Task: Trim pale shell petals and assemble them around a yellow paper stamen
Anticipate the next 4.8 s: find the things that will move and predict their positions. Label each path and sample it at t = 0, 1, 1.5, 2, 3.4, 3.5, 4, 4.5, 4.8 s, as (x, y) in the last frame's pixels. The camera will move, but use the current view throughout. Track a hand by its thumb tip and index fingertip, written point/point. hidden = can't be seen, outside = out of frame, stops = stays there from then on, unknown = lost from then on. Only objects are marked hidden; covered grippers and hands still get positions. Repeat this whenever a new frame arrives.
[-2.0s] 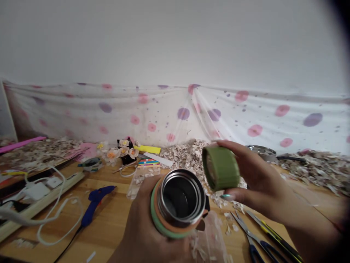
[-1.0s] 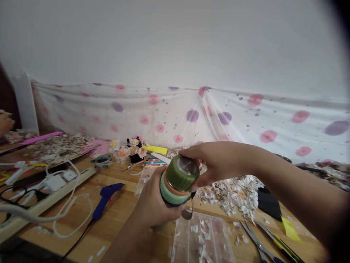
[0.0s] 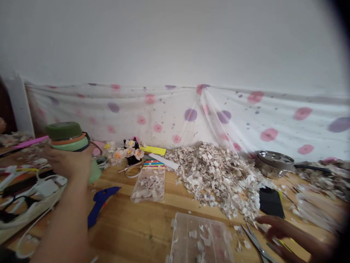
clear plastic compartment box: (200, 240) (200, 240) (200, 240) (200, 240) hidden hidden hidden (204, 231) (204, 220)

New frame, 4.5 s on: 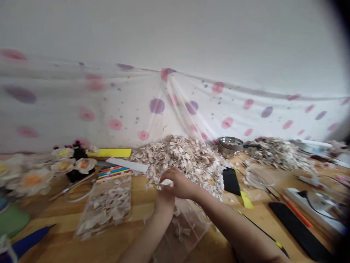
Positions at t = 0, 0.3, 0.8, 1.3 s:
clear plastic compartment box: (180, 230) (181, 218) (180, 215) (179, 213)
small fringed yellow paper: (246, 199) (246, 199) (246, 199) (210, 188)
left hand: (177, 195)/(176, 192) (172, 191)/(177, 194) (163, 197)/(165, 194) (155, 208)/(154, 205)
right hand: (165, 186)/(161, 182) (238, 187)/(234, 188) (242, 193)/(248, 195) (209, 185)/(210, 184)

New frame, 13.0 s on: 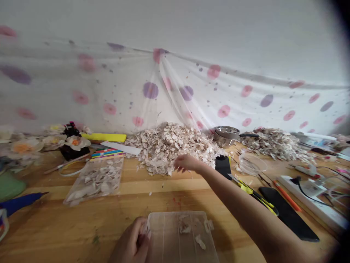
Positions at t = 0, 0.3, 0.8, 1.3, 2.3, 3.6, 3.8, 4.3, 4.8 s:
clear plastic compartment box: (179, 238) (179, 241) (175, 237) (170, 185) (170, 183) (168, 180) stops
small fringed yellow paper: (246, 189) (246, 189) (246, 189) (246, 189) (234, 188) (179, 205) (178, 207) (182, 214) (183, 208)
left hand: (147, 230)/(149, 227) (147, 231)/(149, 228) (143, 220)/(145, 217) (151, 177)/(150, 175) (153, 174)/(148, 168) (174, 196)/(176, 204) (175, 198)/(177, 204) (179, 201)/(178, 211) (179, 198)/(179, 208)
right hand: (173, 166)/(172, 169) (147, 191)/(147, 192) (196, 153)/(194, 153) (254, 183)/(251, 186) (238, 194)/(234, 186) (179, 183)/(173, 186) (179, 187)/(172, 190) (180, 190)/(174, 196) (178, 185)/(176, 191)

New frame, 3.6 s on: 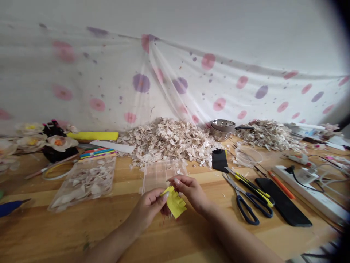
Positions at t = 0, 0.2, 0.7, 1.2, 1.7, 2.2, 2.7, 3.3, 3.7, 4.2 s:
small fringed yellow paper: (176, 202) (175, 205) (179, 211) (180, 206) (181, 208) (180, 205) (178, 202) (179, 204) (179, 204) (181, 207)
left hand: (170, 194)/(172, 202) (171, 196)/(174, 202) (175, 200)/(175, 209) (175, 196)/(175, 205) (176, 197)/(176, 209) (175, 195)/(176, 205) (173, 194)/(175, 203) (173, 196)/(176, 203) (174, 196)/(175, 205) (174, 198)/(176, 207)
right hand: (174, 181)/(169, 183) (175, 184)/(168, 188) (176, 188)/(170, 194) (173, 182)/(173, 189) (173, 184)/(176, 192) (174, 182)/(170, 183) (172, 182)/(166, 186) (173, 182)/(170, 189) stops

